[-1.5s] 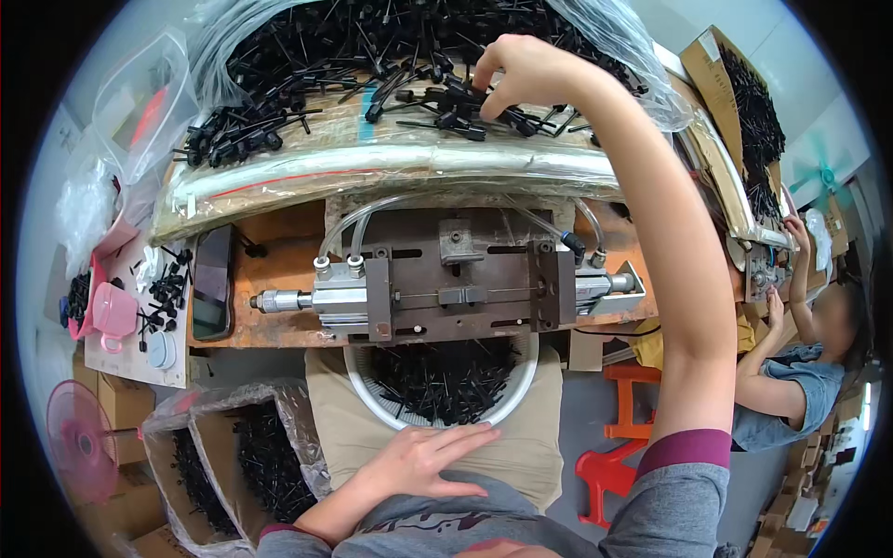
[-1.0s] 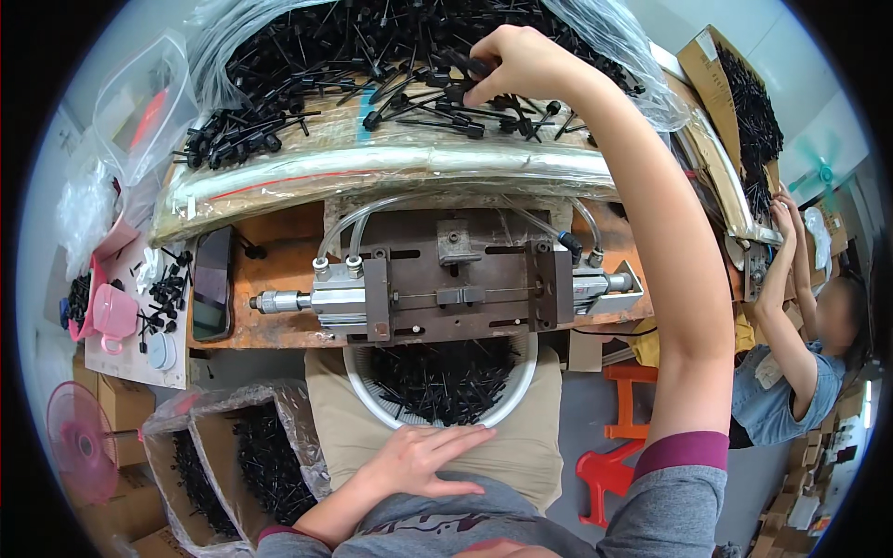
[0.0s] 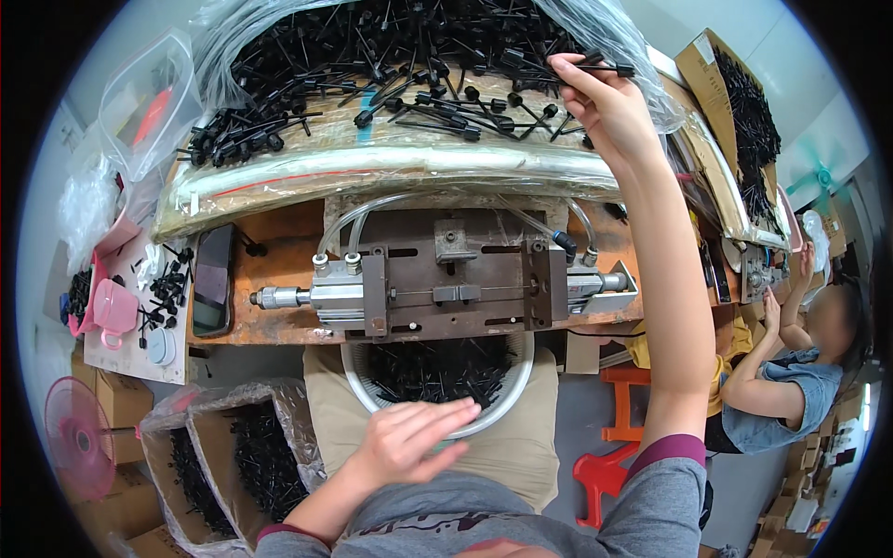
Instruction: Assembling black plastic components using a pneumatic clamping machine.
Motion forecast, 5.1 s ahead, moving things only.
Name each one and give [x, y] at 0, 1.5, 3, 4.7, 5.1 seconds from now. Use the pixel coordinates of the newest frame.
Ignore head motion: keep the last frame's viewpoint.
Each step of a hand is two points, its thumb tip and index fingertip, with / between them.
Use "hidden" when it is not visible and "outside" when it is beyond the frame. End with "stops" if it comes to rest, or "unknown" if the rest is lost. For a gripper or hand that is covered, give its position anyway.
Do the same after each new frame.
bunch of black plastic stems: [593, 67] [589, 361] [554, 367] [502, 361] [504, 373]
left hand: [461, 448]/[469, 408] [462, 355]/[461, 333] [456, 356]/[462, 332] [506, 406]/[494, 370] [499, 395]/[492, 369]
right hand: [557, 62]/[554, 60] [571, 348]/[588, 338] [532, 359]/[549, 350] [490, 378]/[499, 356] [487, 385]/[499, 370]

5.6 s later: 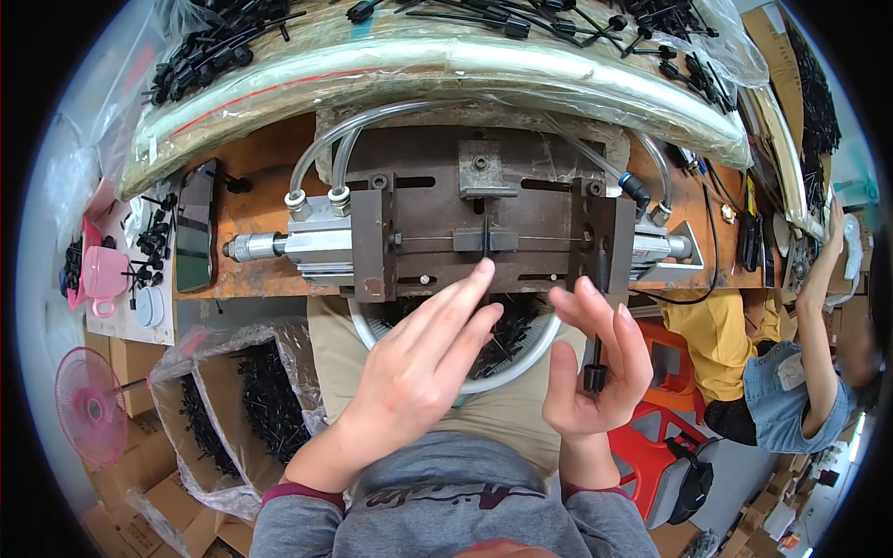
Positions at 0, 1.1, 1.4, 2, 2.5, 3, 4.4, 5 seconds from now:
black plastic stem with cap: [486, 248] [472, 310] [461, 392] hidden hidden hidden hidden hidden
left hand: [473, 338]/[491, 303] [445, 389]/[451, 365] [458, 423]/[456, 402] unknown
right hand: [553, 342]/[622, 301] [488, 331]/[498, 308] [485, 314]/[493, 294] [485, 338]/[492, 321] [451, 392]/[450, 378] [470, 368]/[473, 343] [501, 381]/[492, 357] [483, 14]/outside

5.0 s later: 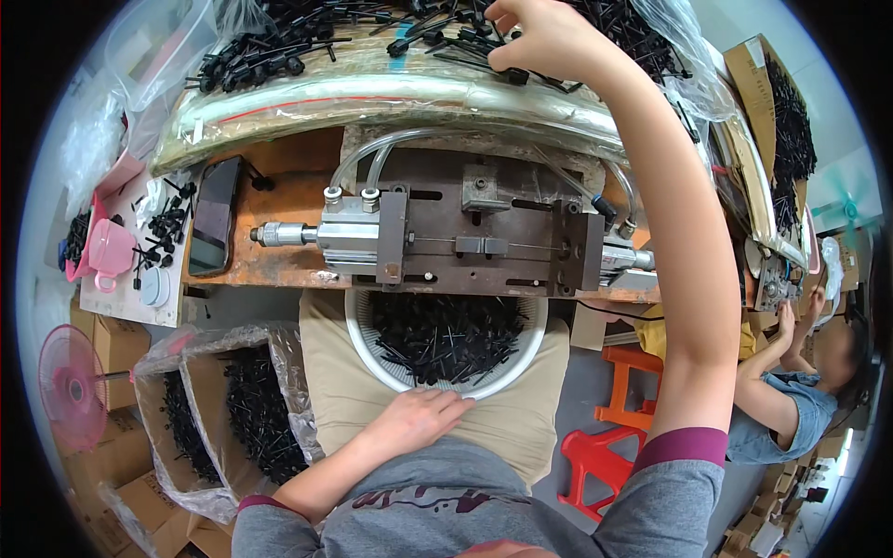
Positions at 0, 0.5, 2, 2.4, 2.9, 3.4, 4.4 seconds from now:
bunch of black plastic stems: [495, 39] [512, 41] [525, 275] [564, 324] [617, 324] [576, 324] [615, 332]
black plastic stem with cap: hidden hidden [480, 241] [473, 263] [482, 243] [481, 241] hidden
left hand: [458, 423]/[469, 402] [452, 415]/[465, 396] [489, 340]/[470, 269] [476, 337]/[479, 299] [479, 312]/[479, 289] [479, 313]/[481, 285] [480, 315]/[479, 293]
right hand: [493, 60]/[505, 30] [519, 71]/[513, 35] [485, 314]/[482, 276] [532, 317]/[539, 304] [637, 326]/[623, 320] [611, 309]/[601, 308] [614, 331]/[607, 315]

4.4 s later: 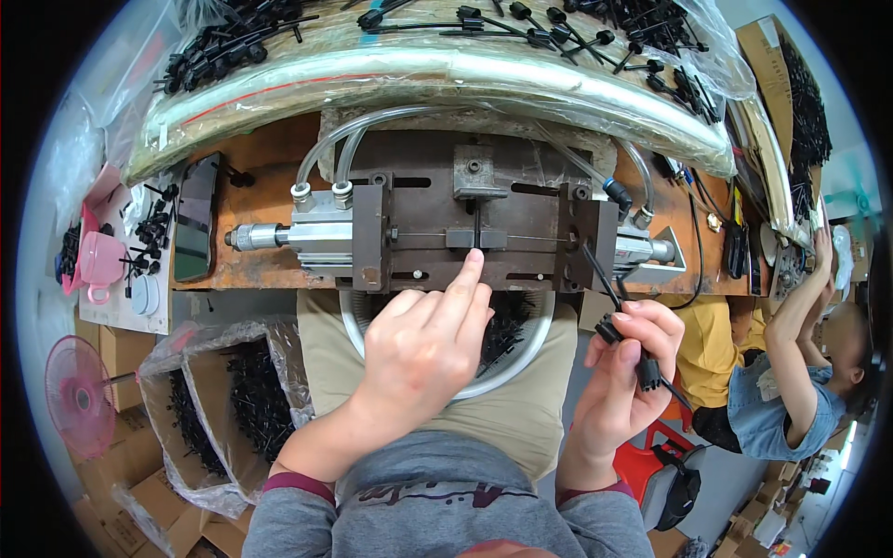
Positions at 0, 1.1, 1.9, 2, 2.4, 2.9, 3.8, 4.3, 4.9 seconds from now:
bunch of black plastic stems: [628, 342] [566, 338] [609, 352] [597, 353] [564, 337] [575, 321] hidden hidden hidden
black plastic stem with cap: hidden hidden hidden hidden [566, 341] [477, 245] [478, 273] hidden hidden
black plastic stem with cap: hidden hidden hidden hidden hidden hidden [536, 337] [478, 229] [481, 224]
left hand: [478, 315]/[476, 291] [515, 394]/[531, 367] [473, 316]/[478, 292] [473, 314]/[476, 288] [501, 365]/[504, 327] [470, 326]/[473, 299] [501, 407]/[512, 377] [474, 319]/[471, 295] [475, 314]/[475, 292]
right hand: [627, 342]/[619, 321] [520, 337]/[545, 320] [564, 347]/[602, 341] [559, 346]/[594, 344] [543, 356]/[552, 345] [560, 331]/[584, 310] [520, 347]/[544, 288] [598, 93]/[619, 70] [577, 56]/[567, 12]

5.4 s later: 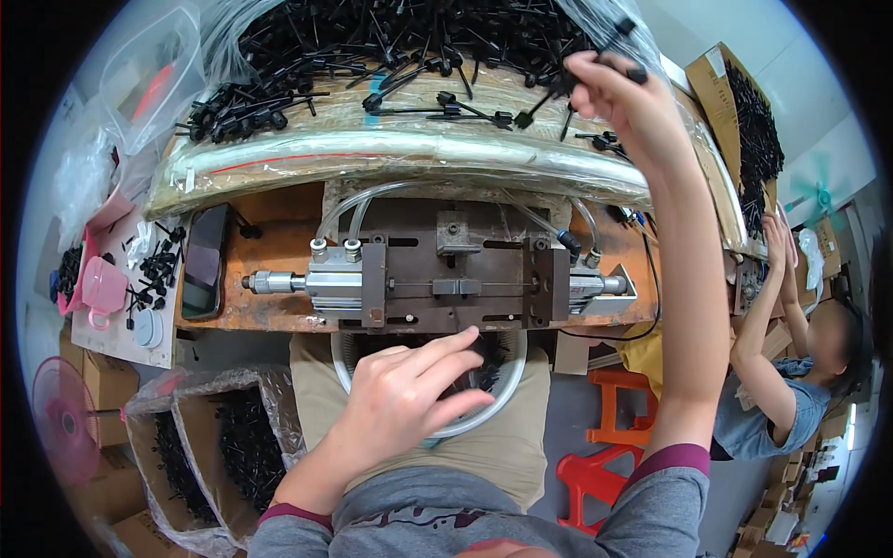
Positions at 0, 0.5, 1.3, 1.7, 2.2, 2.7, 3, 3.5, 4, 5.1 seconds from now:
bunch of black plastic stems: [593, 73] [588, 276] [563, 368] [514, 373] [581, 349] [564, 349] [550, 348] [539, 353] [540, 357] hidden
black plastic stem with cap: hidden [473, 339] [451, 282] [451, 318] hidden hidden hidden hidden hidden hidden
black plastic stem with cap: hidden hidden hidden [503, 391] [440, 294] [454, 279] [453, 280] hidden hidden hidden
black plastic stem with cap: hidden hidden hidden hidden hidden [559, 361] [542, 358] [466, 345] [453, 290] [452, 307]
left hand: [474, 395]/[464, 352] [462, 399]/[462, 360] [455, 352]/[455, 326] [488, 422]/[495, 392] [434, 364]/[438, 338] [449, 349]/[452, 324] [450, 354]/[453, 324] [464, 411]/[461, 372] [446, 353]/[451, 332] [434, 360]/[444, 335]
right hand: [573, 71]/[562, 69] [572, 274]/[556, 261] [553, 338]/[557, 312] [516, 340]/[510, 310] [561, 326]/[585, 316] [545, 345]/[557, 331] [532, 349]/[537, 337] [505, 358]/[520, 336] [503, 381]/[525, 357] [481, 398]/[514, 375]

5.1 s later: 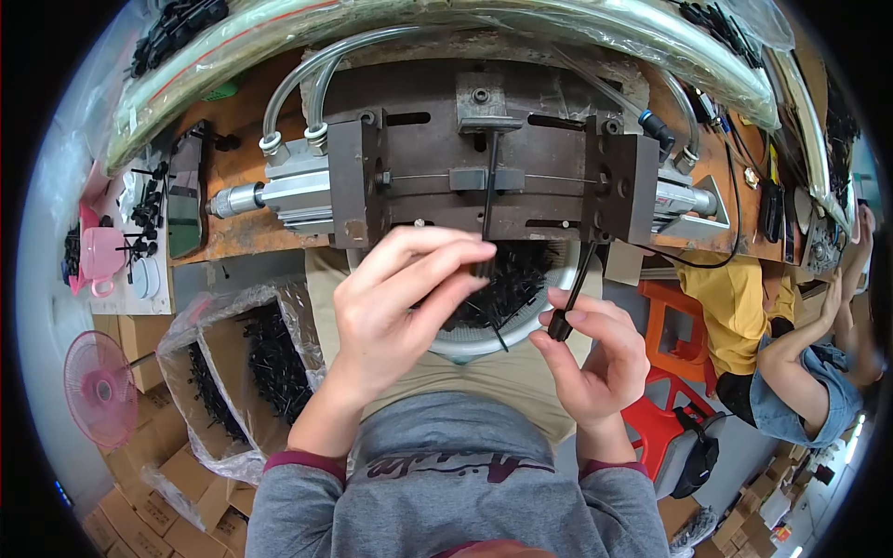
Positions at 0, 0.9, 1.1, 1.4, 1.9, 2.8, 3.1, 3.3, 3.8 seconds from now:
black plastic stem with cap: [573, 293] [598, 309] [600, 308] [593, 309] [577, 316] [718, 204] [733, 27] hidden hidden
black plastic stem with cap: hidden hidden hidden [459, 344] [466, 381] [461, 334] hidden hidden hidden
left hand: [462, 280]/[476, 248] [463, 308]/[464, 302] [459, 311]/[460, 307] [455, 347]/[459, 336] [456, 382]/[473, 369] [467, 342]/[467, 328] [466, 343]/[467, 324] [472, 348]/[481, 315] [463, 342]/[471, 317]
right hand: [523, 335]/[570, 313] [546, 339]/[586, 313] [549, 338]/[589, 314] [544, 340]/[584, 313] [530, 350]/[568, 323] [662, 233]/[722, 223] [732, 26]/[748, 22] outside outside

